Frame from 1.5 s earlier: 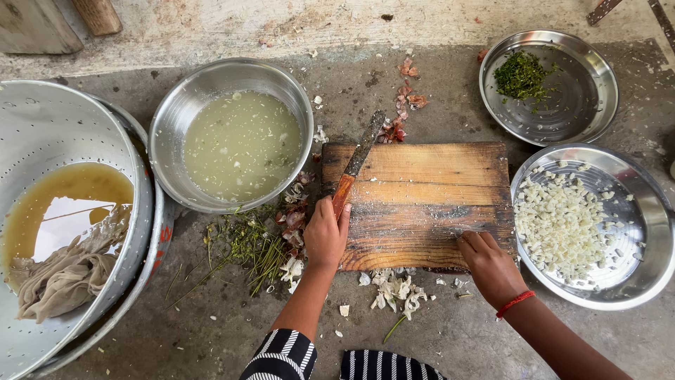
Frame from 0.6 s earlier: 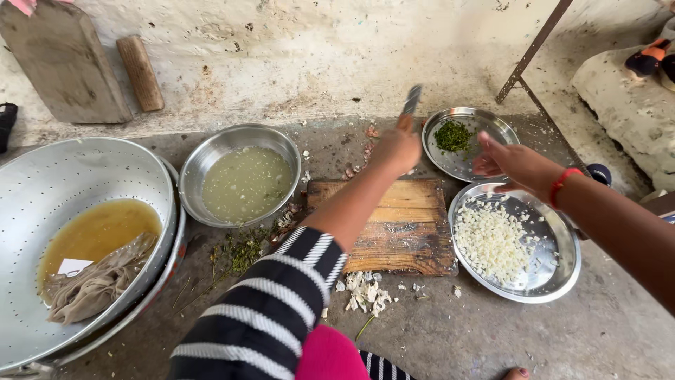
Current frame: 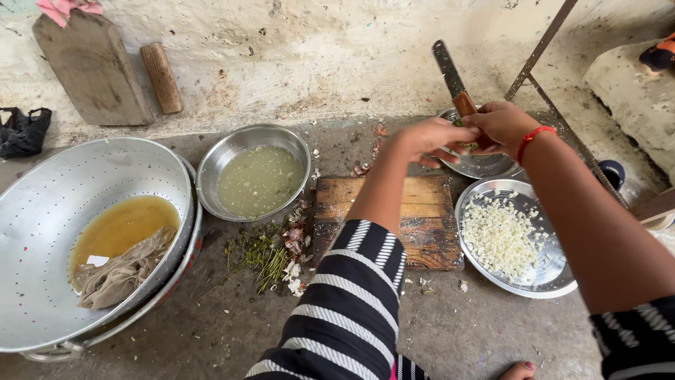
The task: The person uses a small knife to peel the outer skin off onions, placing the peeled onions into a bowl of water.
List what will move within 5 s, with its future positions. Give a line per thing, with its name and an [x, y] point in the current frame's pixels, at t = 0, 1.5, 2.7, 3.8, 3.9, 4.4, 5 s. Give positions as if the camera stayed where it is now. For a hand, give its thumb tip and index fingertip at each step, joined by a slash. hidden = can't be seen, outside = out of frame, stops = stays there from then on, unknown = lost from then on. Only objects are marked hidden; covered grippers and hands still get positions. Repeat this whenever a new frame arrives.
small knife with wooden handle: [456, 87] [430, 176] [440, 172] [443, 165] [446, 164] [443, 159] [455, 153]
left hand: [474, 137]/[461, 147] [427, 183]/[422, 172] [437, 173]/[423, 173] [421, 175]/[413, 171] [409, 178]/[401, 172] [412, 157]/[397, 169] [379, 145]/[377, 138]
right hand: [459, 119]/[460, 124] [456, 187]/[467, 171] [479, 178]/[474, 163] [482, 172]/[476, 150] [482, 175]/[477, 153] [483, 158]/[489, 174] [494, 148]/[491, 160]

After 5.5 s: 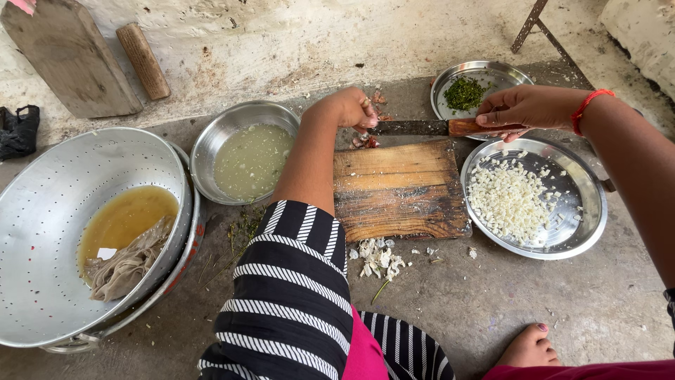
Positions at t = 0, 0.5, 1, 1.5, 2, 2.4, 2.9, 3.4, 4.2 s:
small knife with wooden handle: [438, 128] [433, 134] [415, 158] [389, 185] [387, 186] [388, 185] [402, 175] [393, 191] [423, 167]
left hand: [376, 129]/[373, 125] [398, 139]/[384, 143] [377, 165]/[365, 167] [339, 185]/[335, 194] [356, 205]/[334, 167] [365, 183]/[346, 163] [316, 187]/[309, 156] [372, 197]/[368, 188] [333, 206]/[329, 201]
right hand: [476, 120]/[474, 126] [469, 118]/[477, 139] [452, 169]/[461, 167] [421, 205]/[436, 185] [419, 196]/[418, 187] [415, 191]/[415, 192] [429, 180]/[431, 182] [420, 194]/[420, 187] [448, 174]/[458, 171]

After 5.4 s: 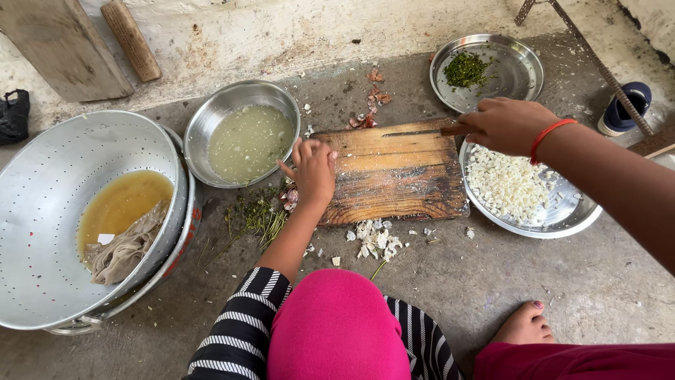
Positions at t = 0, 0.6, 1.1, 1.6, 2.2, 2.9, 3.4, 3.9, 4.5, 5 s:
small knife with wooden handle: [435, 131] [424, 133] [420, 132] [416, 130] [402, 140] [407, 138] [408, 141] [409, 134] stops
left hand: [328, 159]/[326, 155] [369, 177]/[360, 145] [364, 170]/[360, 128] [364, 174]/[350, 128] [364, 164]/[351, 124] [354, 164]/[320, 140] [363, 174]/[340, 139] [390, 181]/[392, 143] [389, 177]/[387, 136] [382, 171]/[362, 132]
right hand: [465, 138]/[466, 123] [459, 135]/[468, 117] [455, 139]/[465, 121] [454, 140]/[466, 126] [433, 141]/[428, 145] [436, 140]/[433, 141] [438, 148]/[435, 142] [446, 147]/[447, 124] [456, 142]/[459, 121] [453, 140]/[457, 118]

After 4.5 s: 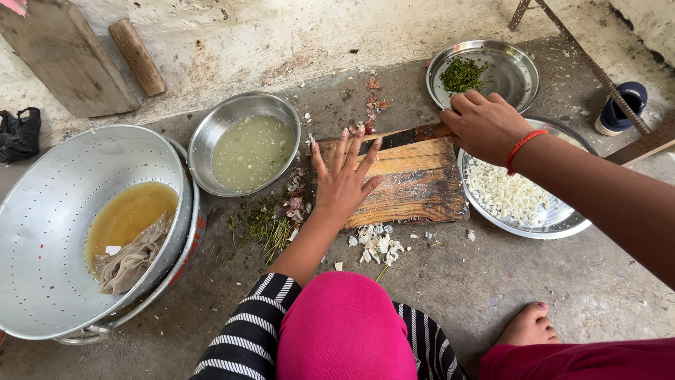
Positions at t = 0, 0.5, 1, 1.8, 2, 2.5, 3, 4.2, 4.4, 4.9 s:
small knife with wooden handle: [409, 136] [407, 132] [409, 135] [435, 205] [404, 204] [395, 208] [405, 206] [373, 212] [392, 206] [366, 210]
left hand: [385, 178]/[381, 137] [378, 172]/[358, 135] [367, 173]/[348, 135] [340, 217]/[315, 186] [339, 220]/[315, 189] [338, 216]/[316, 188] [338, 215]/[316, 189] [338, 217]/[316, 190] [340, 215]/[314, 185] [340, 240]/[314, 190]
right hand: [450, 141]/[451, 120] [447, 139]/[449, 118] [445, 145]/[453, 125] [426, 236]/[434, 236] [409, 230]/[413, 230] [403, 233]/[403, 235] [402, 233]/[402, 235] [379, 238]/[377, 241] [385, 232]/[384, 236] [371, 230]/[373, 232]

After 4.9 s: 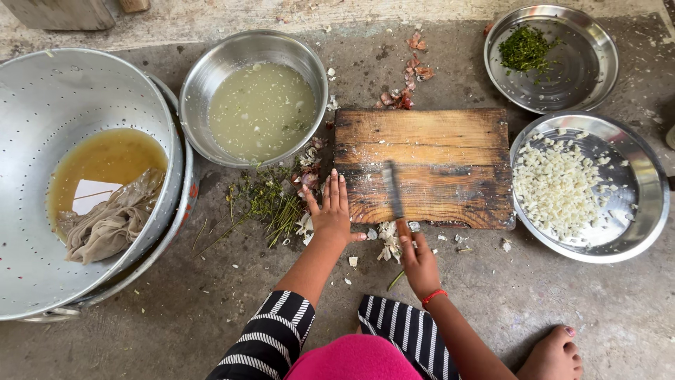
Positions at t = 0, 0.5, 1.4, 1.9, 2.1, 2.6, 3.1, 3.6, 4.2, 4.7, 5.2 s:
small knife with wooden handle: [399, 209] [405, 208] [361, 216] [319, 205] [327, 199] [341, 214] [387, 216] [419, 206] [430, 203] [633, 222] [630, 251]
left hand: [364, 240]/[340, 177] [364, 237]/[339, 176] [352, 228]/[316, 176] [303, 242]/[267, 219] [298, 228]/[323, 224] [272, 217]/[322, 206] [262, 197]/[300, 204] [291, 208]/[276, 207] [291, 202]/[276, 202] [322, 209]/[306, 194] [300, 234]/[292, 223]
right hand: [404, 235]/[403, 235] [404, 240]/[402, 239] [372, 245]/[370, 252] [356, 226]/[349, 204] [360, 228]/[353, 202] [377, 245]/[367, 218] [422, 242]/[410, 220] [444, 241]/[446, 217] [450, 241]/[462, 219] [584, 231]/[583, 240] [609, 268]/[628, 268]

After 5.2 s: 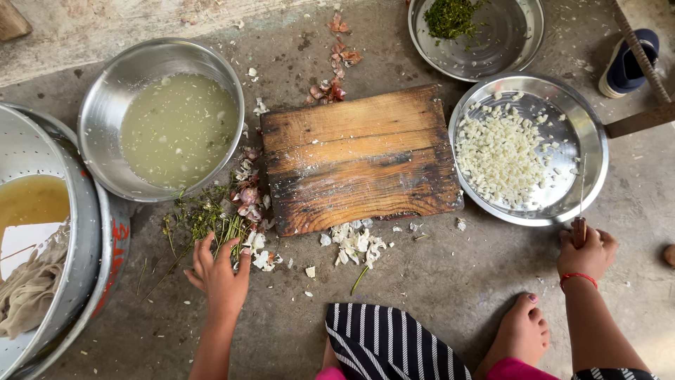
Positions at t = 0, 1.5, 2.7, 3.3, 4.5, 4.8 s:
small knife with wooden handle: [581, 206] [287, 214] [254, 209] [227, 243] [234, 211] [225, 216]
small pale onion: hidden [288, 237] [268, 236] [262, 235] [248, 240] [250, 245]
left hand: [248, 253]/[239, 242] [246, 215]/[270, 216] [237, 223]/[254, 220] [225, 227]/[241, 221] [211, 223]/[239, 230] [222, 229]/[240, 243]
right hand: [564, 227]/[582, 223] [287, 243]/[309, 238] [254, 235]/[274, 239] [243, 260]/[265, 257] [230, 247]/[262, 233] [229, 251]/[259, 229]

